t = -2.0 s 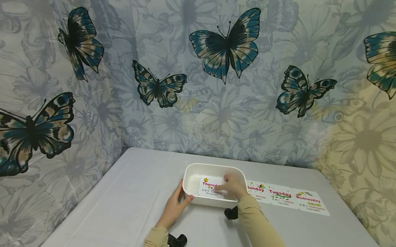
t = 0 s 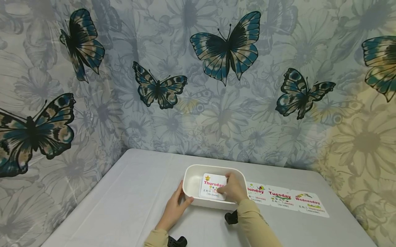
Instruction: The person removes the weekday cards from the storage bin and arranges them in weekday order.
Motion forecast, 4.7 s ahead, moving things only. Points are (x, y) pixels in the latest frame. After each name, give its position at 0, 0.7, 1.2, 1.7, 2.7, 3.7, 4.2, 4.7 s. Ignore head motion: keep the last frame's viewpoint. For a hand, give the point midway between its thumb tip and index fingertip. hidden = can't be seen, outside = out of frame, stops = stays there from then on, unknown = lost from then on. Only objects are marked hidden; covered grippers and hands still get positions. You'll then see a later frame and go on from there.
Thursday card: (213, 187) (215, 184) (215, 181) (222, 183) (266, 197) (262, 218) stops
right hand: (227, 184) (230, 177) (229, 174) (238, 177) (284, 192) (276, 212) stops

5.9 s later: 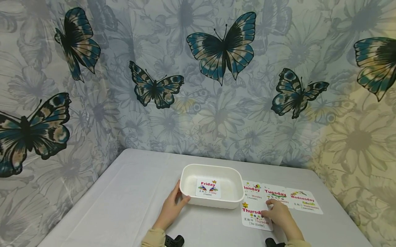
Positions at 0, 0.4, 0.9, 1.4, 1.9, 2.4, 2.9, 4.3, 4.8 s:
right hand: (270, 211) (270, 210) (267, 203) (256, 189) (240, 182) (228, 183) (222, 184) (221, 187) (221, 188)

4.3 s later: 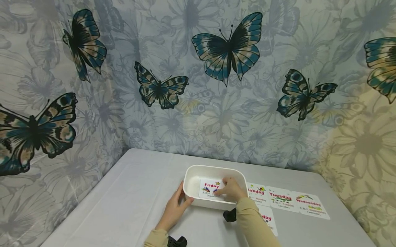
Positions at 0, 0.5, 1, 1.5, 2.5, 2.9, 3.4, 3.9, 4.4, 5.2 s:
Friday card: (212, 189) (212, 190) (212, 189) (214, 187) (219, 183) (228, 183) (257, 192) (282, 209) (294, 223) (292, 225)
right hand: (225, 189) (224, 190) (225, 191) (227, 188) (234, 176) (245, 176) (275, 187) (297, 202) (308, 216) (307, 219)

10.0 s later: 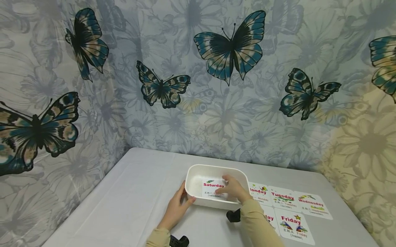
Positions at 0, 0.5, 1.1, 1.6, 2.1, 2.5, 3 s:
Saturday card: (214, 188) (214, 188) (214, 189) (215, 188) (217, 184) (219, 183) (228, 182)
right hand: (225, 186) (225, 187) (225, 190) (226, 187) (230, 180) (233, 176) (244, 177)

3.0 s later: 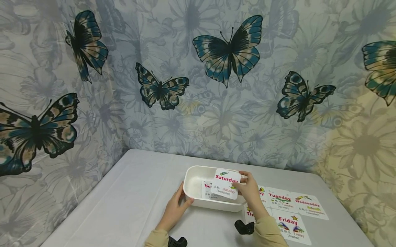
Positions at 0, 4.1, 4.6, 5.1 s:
Saturday card: (226, 183) hidden hidden (323, 232)

